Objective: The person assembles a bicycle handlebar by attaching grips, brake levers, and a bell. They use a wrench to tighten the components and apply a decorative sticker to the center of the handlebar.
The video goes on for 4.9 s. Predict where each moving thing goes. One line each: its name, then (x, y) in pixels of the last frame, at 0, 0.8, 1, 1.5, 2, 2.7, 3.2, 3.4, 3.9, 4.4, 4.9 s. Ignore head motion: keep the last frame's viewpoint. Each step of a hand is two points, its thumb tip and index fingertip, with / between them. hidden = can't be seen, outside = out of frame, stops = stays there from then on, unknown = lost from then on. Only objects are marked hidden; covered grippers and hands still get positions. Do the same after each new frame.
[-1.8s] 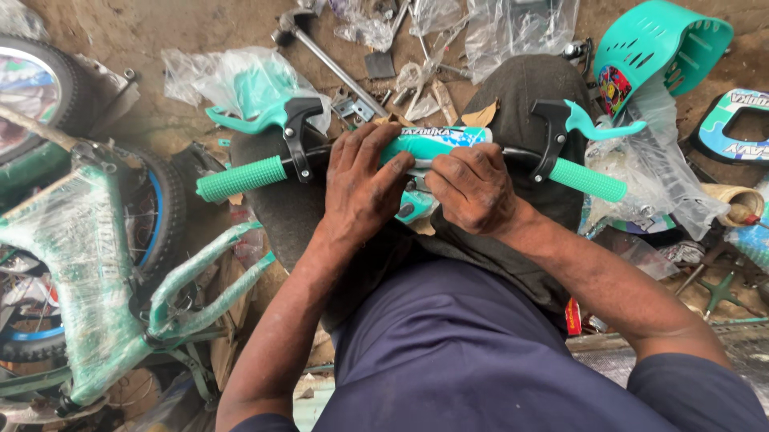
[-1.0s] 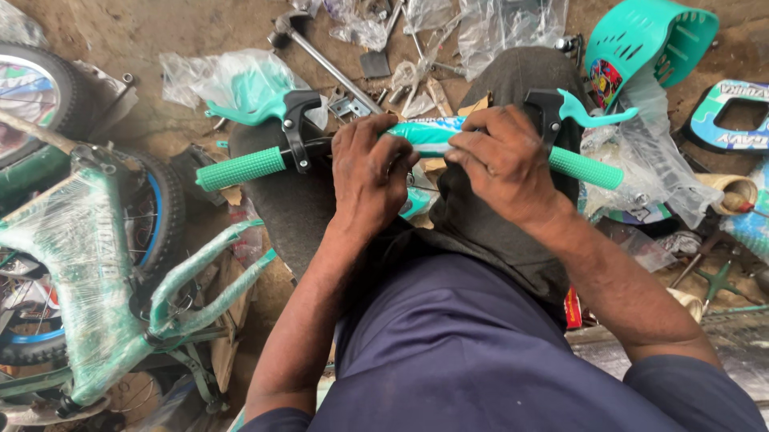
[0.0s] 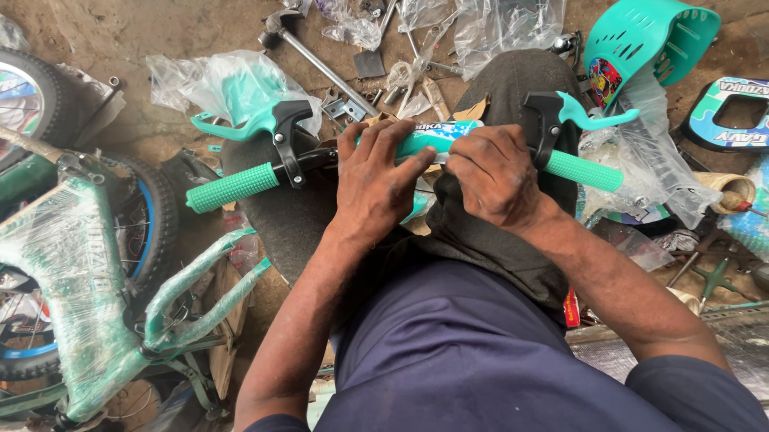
bicycle handlebar with teal grips and pad: (427, 143) (412, 168) (415, 164) (414, 95) (417, 95) outside outside outside (363, 49) (418, 87) (418, 87)
round Bazooka cartoon plate: (625, 202) (625, 202) (625, 202) (625, 202) (625, 202) (625, 202) (625, 202) (625, 202) (625, 202) (625, 202) (616, 149)
translucent white plastic bag: (637, 156) (637, 156) (637, 156) (637, 156) (637, 156) (637, 156) (637, 156) (637, 156) (637, 156) (621, 167) (718, 155)
left hand: (415, 164)/(431, 149) (368, 176)/(375, 140) (358, 173)/(373, 137) (368, 177)/(370, 159) (376, 128)/(347, 76) outside/(446, 17) outside/(433, 13) outside/(408, 19) (368, 76)/(381, 75) (513, 114)/(506, 128) (495, 100)/(489, 108)
right hand: (454, 161)/(452, 158) (440, 172)/(444, 136) (440, 170)/(442, 135) (446, 118)/(445, 58) (451, 121)/(433, 49) (425, 131)/(431, 129) (433, 134)/(449, 90) (434, 130)/(446, 103) (719, 168)/(730, 169) (620, 181)/(644, 163) (703, 162)/(749, 145)

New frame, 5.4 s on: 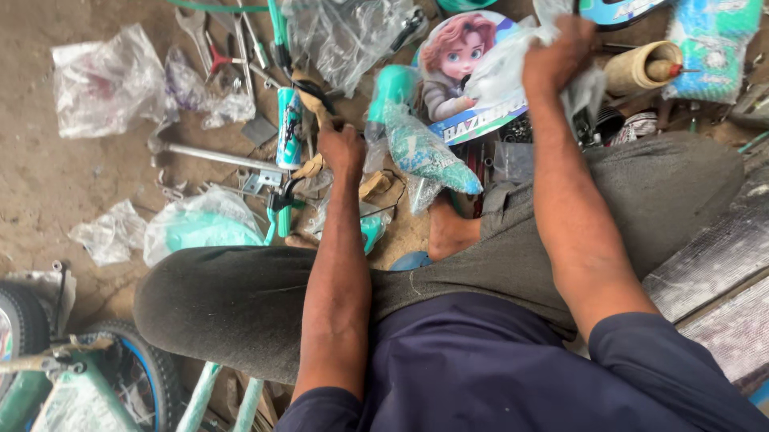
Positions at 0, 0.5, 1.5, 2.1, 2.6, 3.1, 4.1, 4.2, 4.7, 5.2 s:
bicycle handlebar with teal grips and pad: (303, 130) (306, 118) (242, 211) stops
teal bottle with black cap in plastic wrap: (394, 94) (404, 80) (161, 244) (150, 239) (178, 222) (237, 215) (279, 158) (291, 158) (239, 198) (226, 185)
translucent white plastic bag: (529, 66) (461, 95) stops
left hand: (346, 128)/(342, 122) (302, 145)/(296, 141) (206, 211)/(167, 203) (182, 211)/(155, 227) (214, 221)/(137, 213) (257, 218)/(180, 163) (306, 182)/(242, 151) (304, 186)/(242, 153) (264, 207)/(197, 180) (251, 200)/(185, 167)
right hand: (528, 42)/(544, 24) (375, 121)/(366, 110) (163, 227)/(147, 224) (237, 271)/(236, 272) (328, 251)/(291, 232) (257, 212)/(218, 164) (345, 86)/(306, 96) (349, 87)/(306, 102) (330, 110)/(286, 127) (308, 119)/(284, 131)

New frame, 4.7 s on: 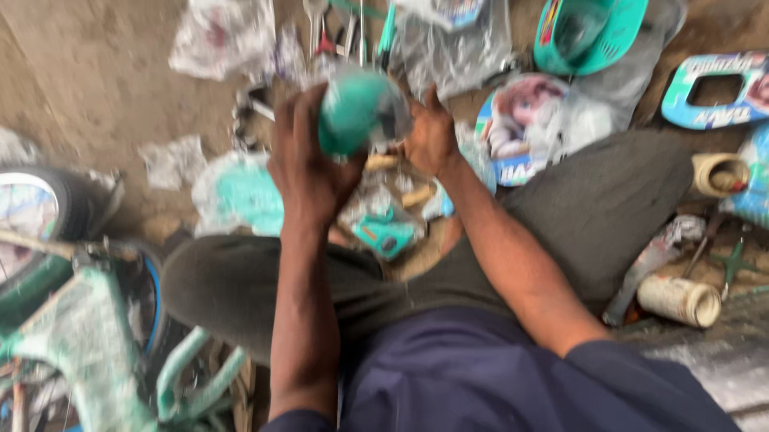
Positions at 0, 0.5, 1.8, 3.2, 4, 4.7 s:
bicycle handlebar with teal grips and pad: (384, 156) (384, 156) (384, 156) (382, 106) (379, 121) (348, 108)
teal bottle with black cap in plastic wrap: (358, 112) (352, 96) (200, 196) stops
black plastic ring clamp: hidden hidden (381, 99) (536, 47) (447, 139) (433, 185)
left hand: (359, 137)/(326, 85) (349, 127)/(322, 69) (381, 118)/(374, 100) (345, 109)/(346, 119) (407, 147)/(412, 156) (368, 122)/(381, 129)
right hand: (437, 84)/(389, 87) (413, 86)/(383, 90) (404, 89)/(406, 90) (501, 51)/(508, 56) (453, 98)/(447, 103) (396, 165)/(402, 168)

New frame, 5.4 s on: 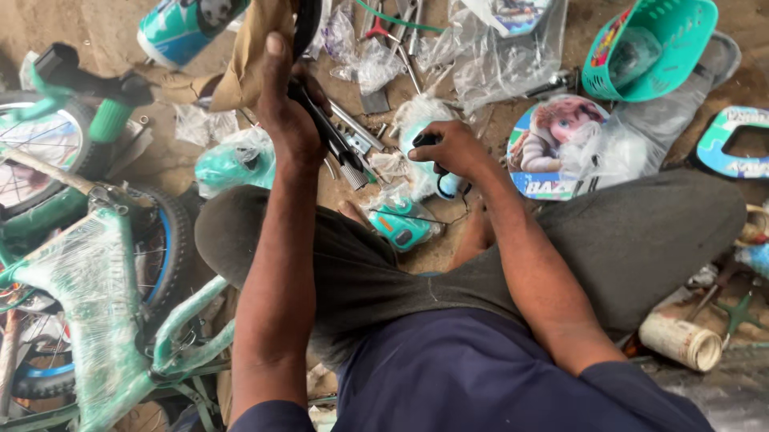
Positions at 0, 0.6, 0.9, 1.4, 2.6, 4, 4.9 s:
bicycle handlebar with teal grips and pad: (234, 48) (232, 55) (267, 50) (300, 129) (341, 139) stops
black plastic ring clamp: (437, 166) (438, 136) (440, 133) (394, 157) (404, 127) (448, 136) (483, 146)
translucent white plastic bag: (603, 154) (603, 154) (603, 154) (603, 154) (603, 154) (603, 154) (623, 153)
left hand: (277, 50)/(302, 69) (286, 56)/(303, 73) (315, 57)/(307, 51) (316, 121)/(331, 124) (387, 136)/(407, 106) (449, 95)/(453, 94) (502, 132)/(493, 123)
right hand: (418, 158)/(423, 149) (430, 133)/(426, 126) (438, 121)/(435, 109) (392, 173)/(396, 156) (431, 126)/(414, 88) (431, 177)/(449, 138) (557, 159)/(550, 161)

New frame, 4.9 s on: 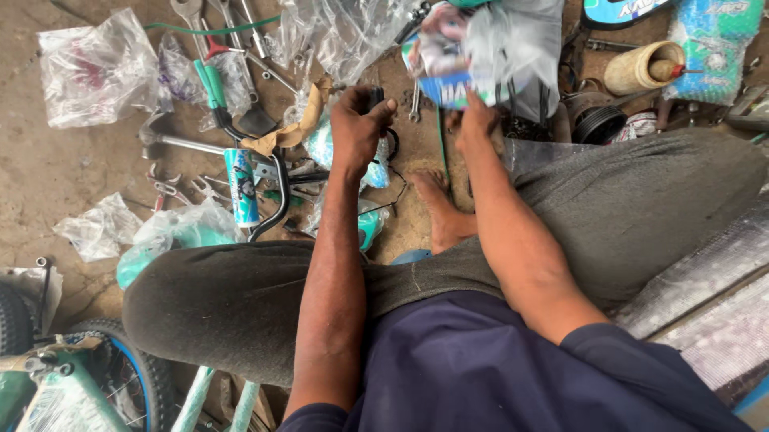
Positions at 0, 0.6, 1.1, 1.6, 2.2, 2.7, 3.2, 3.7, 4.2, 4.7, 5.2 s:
black plastic ring clamp: (380, 120) (363, 116) (352, 115) (323, 117) (235, 165) (227, 184) (239, 193) (241, 203) (248, 209) (259, 210) (260, 189)
large metal scissors: hidden hidden hidden hidden (387, 98) (349, 118) (343, 147) (350, 162) (351, 192) (368, 180) (357, 203)
round Bazooka cartoon plate: (454, 58) (427, 41) (440, 48) (416, 74) (299, 117) stops
translucent white plastic bag: (514, 50) (521, 39) (491, 23) (437, 51) (354, 64) stops
left hand: (388, 98)/(377, 93) (375, 97)/(362, 91) (341, 95)/(349, 67) (338, 102)/(318, 94) (252, 153)/(231, 152) (195, 168)/(214, 146) (236, 173)/(221, 162) (239, 189)/(228, 179) (262, 202)/(246, 193) (268, 205)/(261, 188) (271, 188)/(253, 166)
right hand: (465, 86)/(460, 90) (436, 44)/(435, 49) (482, 91)/(500, 88) (485, 107)/(486, 96) (395, 137)/(376, 110) (327, 149)/(304, 127) (330, 158)/(309, 150) (340, 177)/(317, 167) (336, 205)/(305, 184) (354, 187)/(313, 178) (341, 212)/(309, 193)

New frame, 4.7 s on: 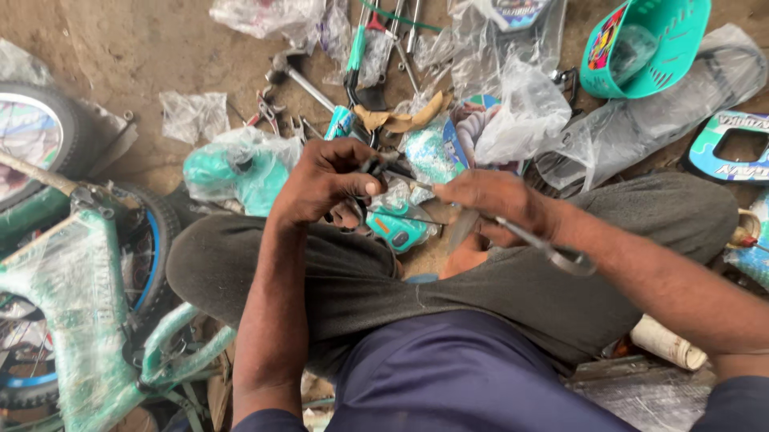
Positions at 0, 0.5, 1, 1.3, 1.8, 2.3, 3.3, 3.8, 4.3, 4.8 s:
black plastic ring clamp: (367, 180) (374, 163) (368, 156) (375, 164) (377, 160) (303, 110) (351, 150) (364, 140) (377, 148) (381, 147)
large metal scissors: (478, 214) (451, 225) (449, 218) (447, 201) (443, 207) (463, 212) (460, 179) (453, 177) (457, 183) (466, 186)
left hand: (379, 181)/(378, 163) (383, 168)/(383, 142) (376, 165)/(369, 132) (382, 171)/(378, 141) (386, 173)/(384, 141) (337, 116)/(316, 72) (329, 112)/(366, 106) (372, 143)/(377, 110) (386, 166)/(387, 121) (390, 164)/(396, 120)
right hand: (458, 211)/(436, 184) (429, 224)/(420, 193) (419, 210)/(406, 173) (417, 210)/(411, 163) (429, 218)/(411, 183) (467, 194)/(434, 178) (444, 189)/(429, 156) (434, 185)/(424, 157) (441, 195)/(429, 162) (450, 192)/(433, 159)

